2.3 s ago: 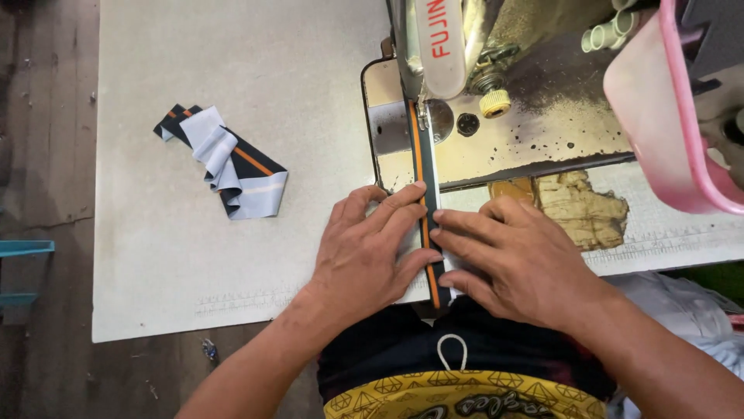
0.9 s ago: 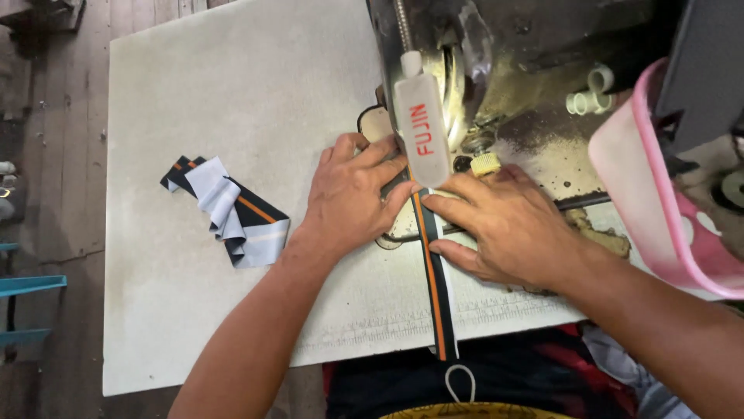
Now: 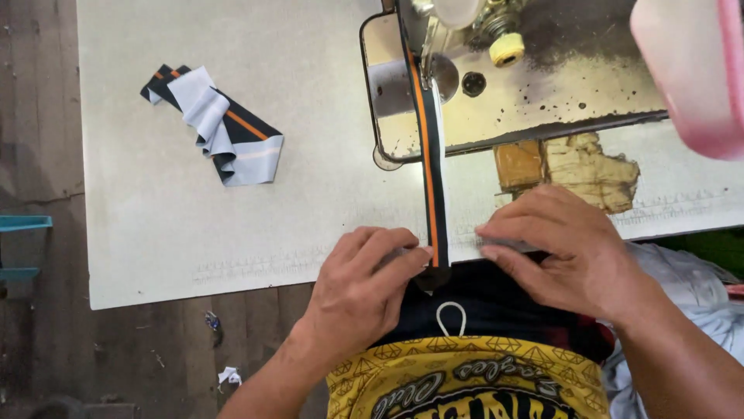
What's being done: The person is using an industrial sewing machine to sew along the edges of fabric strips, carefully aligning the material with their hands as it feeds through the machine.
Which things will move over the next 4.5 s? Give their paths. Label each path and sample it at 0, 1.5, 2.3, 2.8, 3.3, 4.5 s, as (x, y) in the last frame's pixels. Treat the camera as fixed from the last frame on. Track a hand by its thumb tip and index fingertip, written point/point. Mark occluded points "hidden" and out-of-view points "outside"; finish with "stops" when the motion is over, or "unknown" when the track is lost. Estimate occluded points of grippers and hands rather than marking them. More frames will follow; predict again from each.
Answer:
black fabric strip with orange stripe: (431, 175) (424, 157) (426, 146) (443, 163) (441, 163) (450, 161)
left hand: (414, 258)/(428, 250) (430, 262)/(427, 254) (437, 259)/(444, 250) (437, 256)/(442, 247) (438, 257)/(440, 249) (443, 254)/(444, 243)
right hand: (479, 246)/(478, 233) (446, 268)/(441, 248) (470, 243)/(468, 227) (483, 217)/(482, 200) (485, 219)/(483, 206) (490, 216)/(487, 200)

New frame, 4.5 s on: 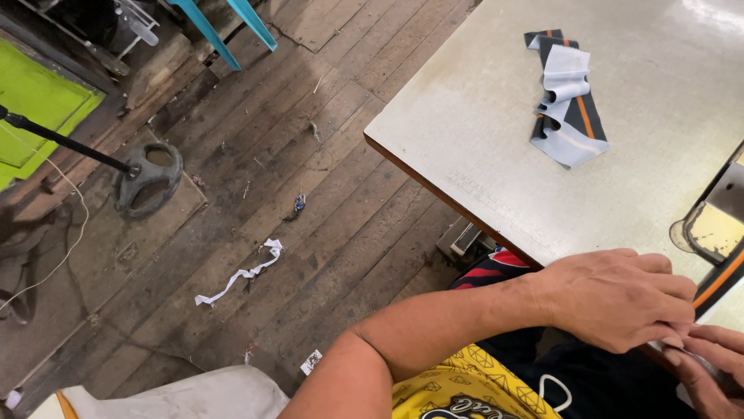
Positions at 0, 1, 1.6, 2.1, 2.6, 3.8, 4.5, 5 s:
black fabric strip with orange stripe: (721, 279) (718, 282) (719, 281) (724, 273) (724, 274) outside outside outside
left hand: (681, 336)/(672, 330) (679, 338)/(672, 329) (680, 337)/(672, 330) (682, 337)/(678, 333) (685, 347)/(678, 338) stops

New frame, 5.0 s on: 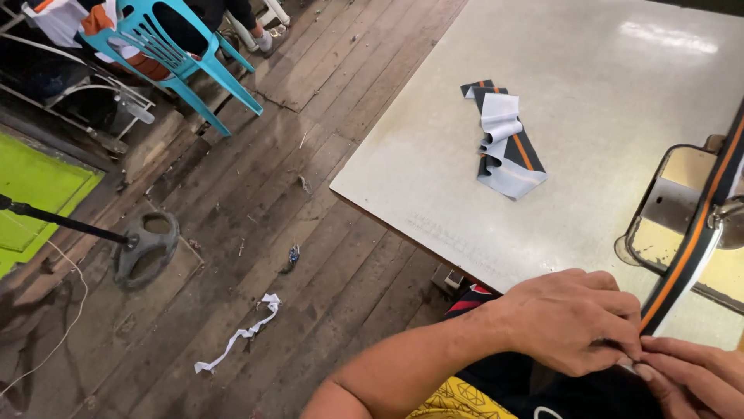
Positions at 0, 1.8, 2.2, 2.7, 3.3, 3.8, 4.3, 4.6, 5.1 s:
black fabric strip with orange stripe: (695, 239) (709, 240) outside outside (737, 252) (717, 240) (726, 229) (743, 200) (742, 188)
left hand: (627, 354)/(638, 357) (654, 303)/(681, 298) (699, 315)/(714, 319) (724, 370)/(711, 364) (690, 366)/(685, 361) (682, 299)/(698, 251) (685, 300)/(703, 250) (691, 269)/(714, 220) (701, 238)/(707, 200)
right hand: (643, 361)/(638, 351) (658, 356)/(701, 330) (696, 365)/(735, 339) (714, 368)/(717, 347) (676, 373)/(671, 353) (648, 368)/(646, 353) (660, 360)/(647, 352) (677, 332)/(664, 323) (695, 294)/(687, 287)

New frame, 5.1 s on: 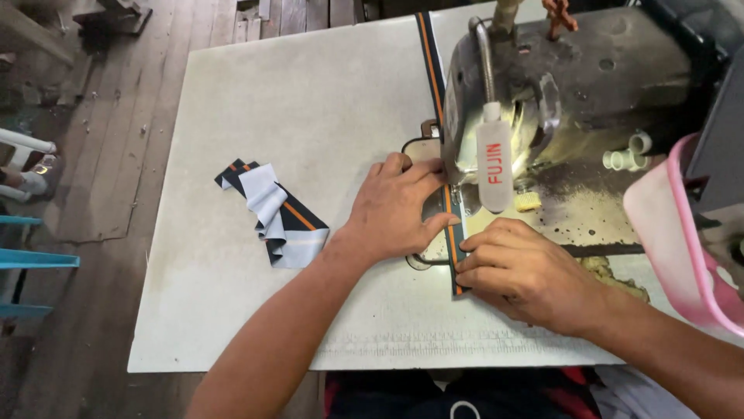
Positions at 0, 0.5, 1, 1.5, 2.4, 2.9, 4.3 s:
black fabric strip with orange stripe: (448, 175) (441, 171) (447, 171) (444, 148) stops
left hand: (454, 220)/(443, 185) (451, 221)/(448, 199) (449, 243)/(451, 224) (426, 216)/(449, 201) (458, 237)/(456, 231) (456, 227)/(444, 238) (446, 230)/(451, 234)
right hand: (464, 287)/(458, 283) (461, 283)/(454, 275) (467, 280)/(460, 270) (467, 259)/(460, 249) (494, 254)/(482, 245) (486, 248)/(475, 236) (485, 256)/(468, 241)

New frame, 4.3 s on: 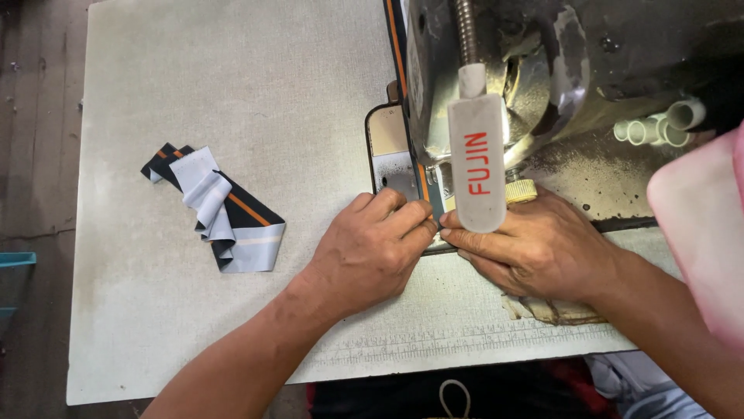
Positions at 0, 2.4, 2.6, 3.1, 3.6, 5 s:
black fabric strip with orange stripe: (410, 128) (394, 96) stops
black fabric strip with orange stripe and pale backing: (216, 206) (216, 206) (210, 203) (267, 249) (328, 286) (422, 367)
left hand: (420, 223)/(426, 226) (349, 221)/(352, 202) (240, 261)/(242, 250) (338, 310)/(328, 318) (289, 259)/(290, 250) (400, 371)/(432, 339)
right hand: (467, 247)/(447, 232) outside outside (404, 368)/(375, 333) (396, 380)/(386, 377) outside

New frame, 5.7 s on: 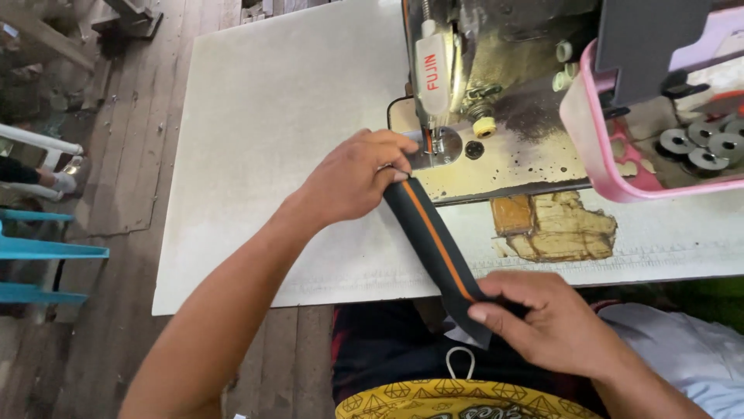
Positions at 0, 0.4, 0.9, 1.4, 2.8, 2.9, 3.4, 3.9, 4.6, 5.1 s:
black fabric strip with orange stripe and pale backing: (434, 244) (439, 225) (436, 219) (434, 222) (434, 216) (434, 226) (452, 210) (438, 228) (443, 237) (440, 240)
left hand: (396, 178)/(406, 186) (407, 164)/(411, 176) (404, 162)/(411, 171) (403, 162)/(410, 171) (390, 165)/(407, 168) (385, 171)/(404, 178) (409, 165)/(420, 170) (410, 174)/(410, 178) (424, 181)/(404, 173) (415, 184)/(405, 179)
right hand: (470, 312)/(473, 307) (468, 275)/(477, 276) (467, 276)/(472, 273) (467, 274)/(474, 273) (484, 274)/(472, 263) (467, 287)/(461, 276) (482, 286)/(478, 274) (463, 308)/(457, 282) (461, 325)/(455, 303) (471, 321)/(451, 303)

